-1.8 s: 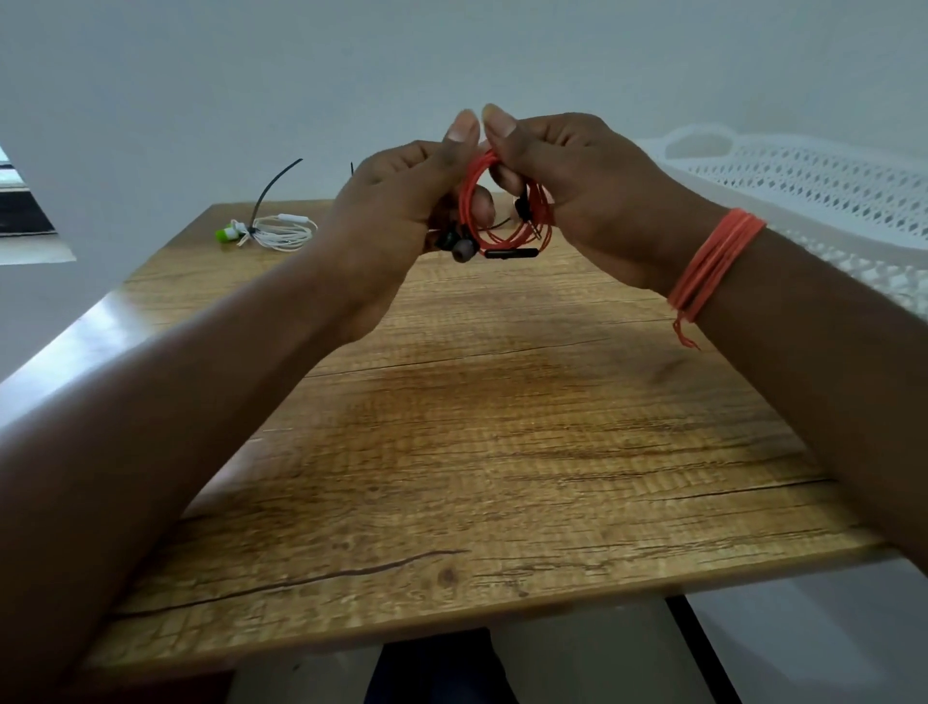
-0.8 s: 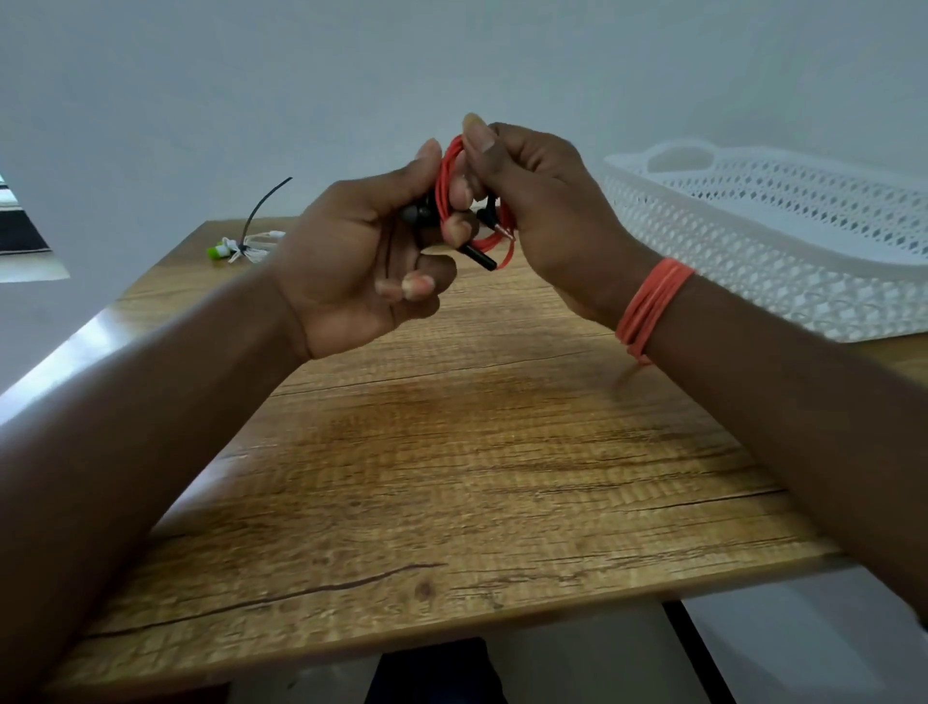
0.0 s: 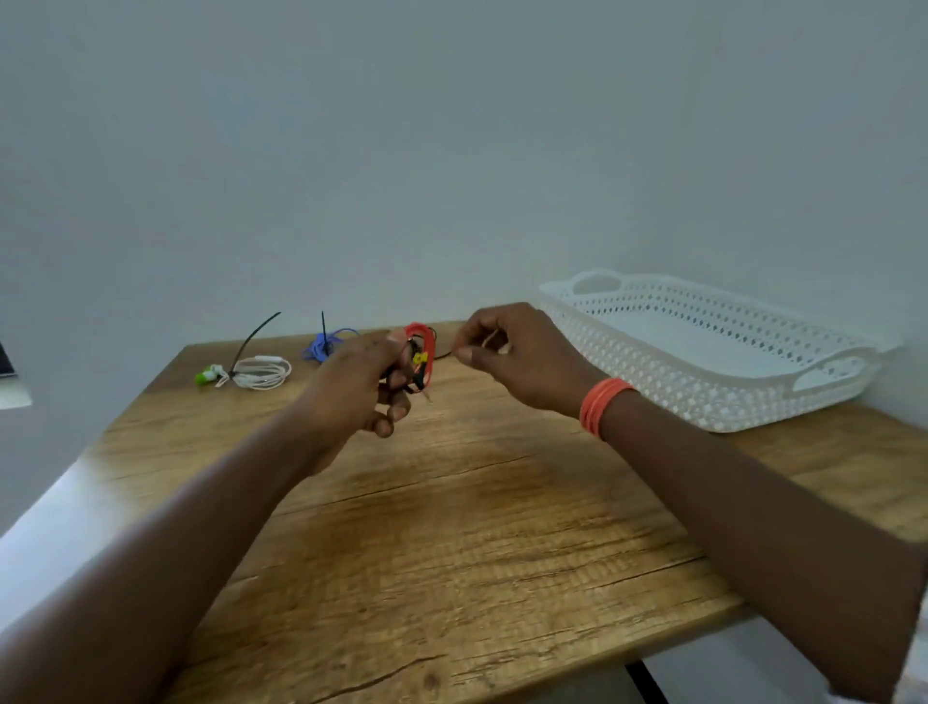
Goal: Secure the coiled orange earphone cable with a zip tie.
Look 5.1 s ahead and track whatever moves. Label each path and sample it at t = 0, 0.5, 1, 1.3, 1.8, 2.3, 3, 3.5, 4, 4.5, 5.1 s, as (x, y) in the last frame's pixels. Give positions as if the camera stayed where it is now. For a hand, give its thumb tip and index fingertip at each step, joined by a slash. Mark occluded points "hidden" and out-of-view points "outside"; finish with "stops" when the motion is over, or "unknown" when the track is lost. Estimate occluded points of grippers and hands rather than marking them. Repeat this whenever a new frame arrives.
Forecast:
orange earphone cable: (419, 357) (497, 384) (502, 395) (487, 379) (384, 339) (363, 336) (376, 364) (415, 348) (404, 350) stops
black zip tie: hidden hidden (636, 420) (574, 410) (439, 385) (436, 396) (437, 368) (428, 366) (419, 339) (411, 337) (412, 331)
left hand: (401, 331)/(408, 367) (486, 376)/(475, 413) (493, 387)/(485, 426) (475, 370)/(465, 412) (378, 333)/(382, 369) (355, 330)/(366, 362) (367, 347)/(382, 375) (402, 337)/(420, 367) (392, 355)/(407, 379) (386, 354)/(418, 365) (418, 354)/(425, 367)
right hand: (460, 347)/(458, 353) (626, 407)/(612, 401) (669, 413)/(659, 416) (589, 421)/(585, 421) (449, 390)/(451, 394) (459, 401)/(437, 387) (447, 346)/(442, 353) (436, 342)/(436, 334) (431, 333)/(433, 327) (425, 342)/(429, 327) (414, 351)/(408, 327)

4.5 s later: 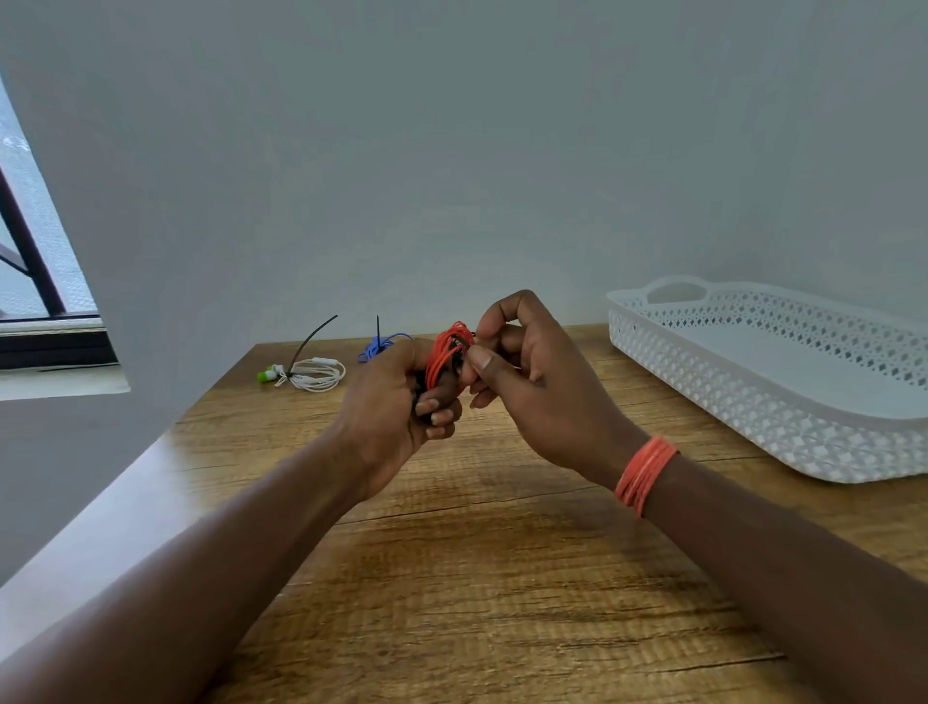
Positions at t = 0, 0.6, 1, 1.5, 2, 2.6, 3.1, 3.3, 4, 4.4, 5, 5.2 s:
orange earphone cable: (444, 356) (446, 359) (447, 358) (440, 353) (474, 388) (464, 387) (463, 383) (464, 382) (467, 385) (469, 384) (481, 387) (483, 388)
black zip tie: (458, 347) (461, 341) (456, 347) (458, 352) hidden hidden (465, 350) (466, 351) (468, 352) (483, 373) (495, 373) (501, 372)
left hand: (433, 363)/(466, 378) (466, 365)/(471, 380) (447, 354)/(461, 371) (445, 349)/(453, 361) (473, 366)/(473, 388) (472, 364)/(454, 380) (459, 363)/(473, 368) (464, 362)/(476, 365) (467, 366)/(475, 370) (465, 360)/(476, 368) (478, 366)/(482, 369) (479, 365)/(485, 367)
right hand: (475, 352)/(479, 336) (462, 362)/(456, 335) (461, 362)/(465, 347) (453, 374)/(460, 346) (460, 358)/(465, 332) (460, 359)/(467, 352) (477, 356)/(507, 336) (481, 359)/(519, 346) (480, 364)/(522, 347) (480, 363)/(525, 348) (488, 369)/(504, 361) (493, 364)/(501, 366)

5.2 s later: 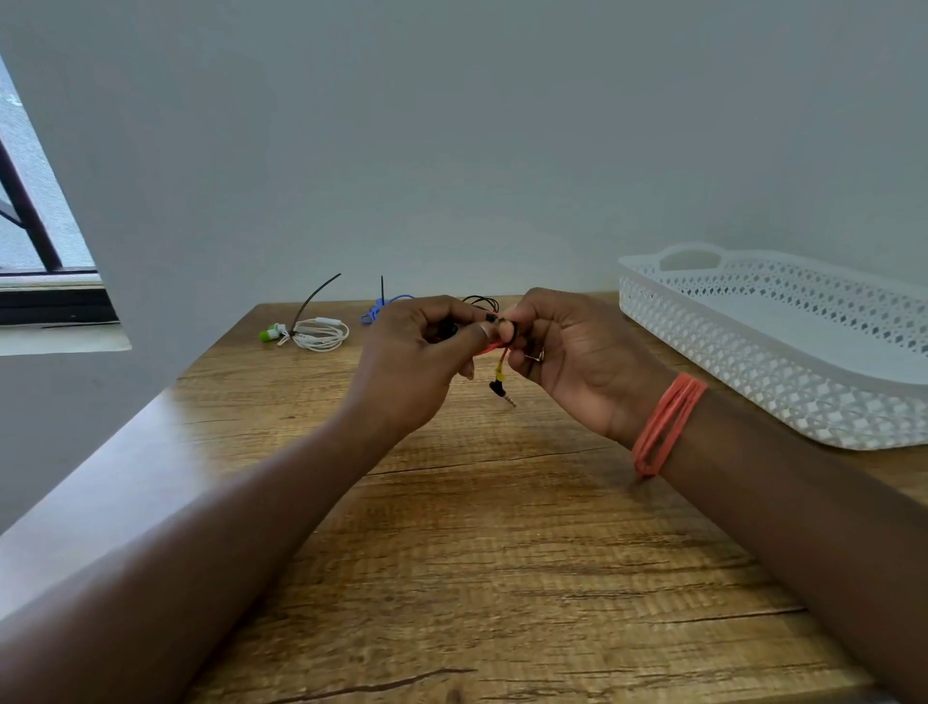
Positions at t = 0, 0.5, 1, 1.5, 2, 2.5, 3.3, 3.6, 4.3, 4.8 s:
orange earphone cable: (492, 345) (497, 336) (483, 341) (486, 334) (486, 352) (484, 350) (488, 342) (494, 348) (517, 368) (504, 365)
black zip tie: (510, 329) (504, 327) (501, 330) (499, 332) (500, 352) (489, 343) (487, 331) (493, 336) (499, 325) (504, 317)
left hand: (488, 323)/(494, 325) (493, 328)/(498, 335) (487, 326)/(484, 323) (475, 312)/(488, 312) (478, 326)/(491, 325) (471, 321)/(485, 331) (474, 322)/(481, 336) (480, 328)/(488, 341) (523, 341)/(505, 363) (509, 330)/(511, 351)
right hand: (502, 321)/(511, 323) (505, 321)/(531, 310) (494, 326)/(525, 303) (488, 306)/(502, 314) (491, 322)/(479, 314) (486, 313)/(496, 334) (491, 315)/(491, 320) (490, 319)/(479, 318) (501, 308)/(500, 318) (499, 291)/(499, 298)

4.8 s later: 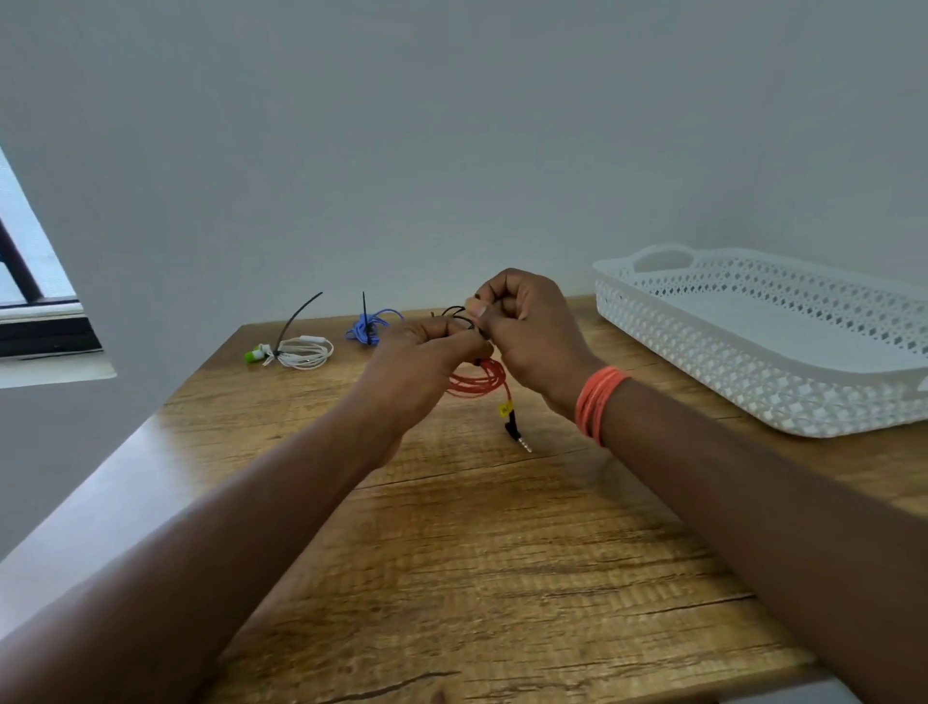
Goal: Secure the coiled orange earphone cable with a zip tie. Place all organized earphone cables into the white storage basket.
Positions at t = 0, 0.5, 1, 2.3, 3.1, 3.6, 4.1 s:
orange earphone cable: (476, 377) (343, 267) (312, 264) (742, 290) (721, 305) hidden hidden
black zip tie: (480, 328) (359, 266) (340, 270) (718, 294) hidden hidden hidden
black earphone bundle: (457, 318) (457, 318) (437, 319) (767, 306) (766, 306) hidden hidden
blue earphone bundle: (371, 328) (371, 328) (371, 328) (371, 328) (371, 328) (355, 323) (486, 336)
white earphone bundle with green tips: (297, 353) (297, 353) (297, 353) (297, 353) (297, 353) (307, 352) (399, 338)
left hand: (484, 341)/(488, 361) (380, 282)/(378, 287) (356, 288)/(354, 292) (699, 313)/(701, 304) (332, 337)/(338, 334) (289, 343)/(282, 323) (420, 264)/(417, 269)
right hand: (474, 303)/(475, 310) (467, 335)/(472, 324) (428, 329)/(433, 322) (769, 305)/(755, 302) (448, 349)/(451, 342) (343, 329)/(351, 331) (480, 243)/(495, 263)

